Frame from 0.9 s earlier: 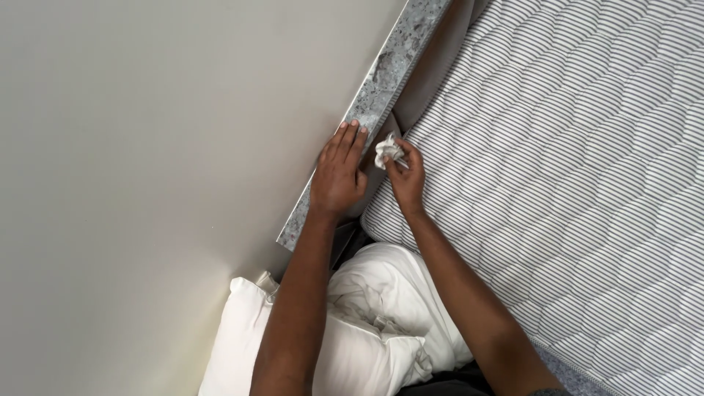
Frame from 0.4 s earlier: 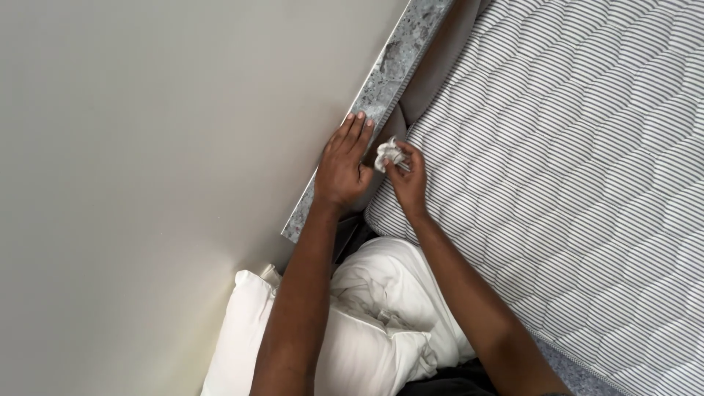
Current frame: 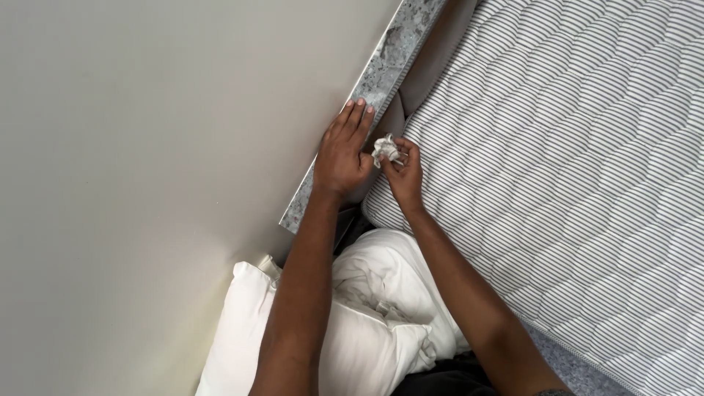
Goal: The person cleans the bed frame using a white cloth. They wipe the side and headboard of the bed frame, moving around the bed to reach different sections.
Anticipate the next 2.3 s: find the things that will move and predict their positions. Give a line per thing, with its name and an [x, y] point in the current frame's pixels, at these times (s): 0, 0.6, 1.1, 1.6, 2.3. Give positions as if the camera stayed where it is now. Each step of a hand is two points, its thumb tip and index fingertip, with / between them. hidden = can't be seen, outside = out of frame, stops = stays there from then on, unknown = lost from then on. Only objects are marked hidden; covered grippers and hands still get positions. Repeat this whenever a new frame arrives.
crumpled white cloth: [385, 151] [375, 171] [365, 190] [351, 208] [368, 186]
left hand: [361, 153]/[369, 107] [350, 143]/[366, 111] stops
right hand: [382, 156]/[396, 140] [371, 176]/[382, 164] [363, 194]/[373, 181] [343, 217]/[355, 199] [366, 194]/[372, 172]

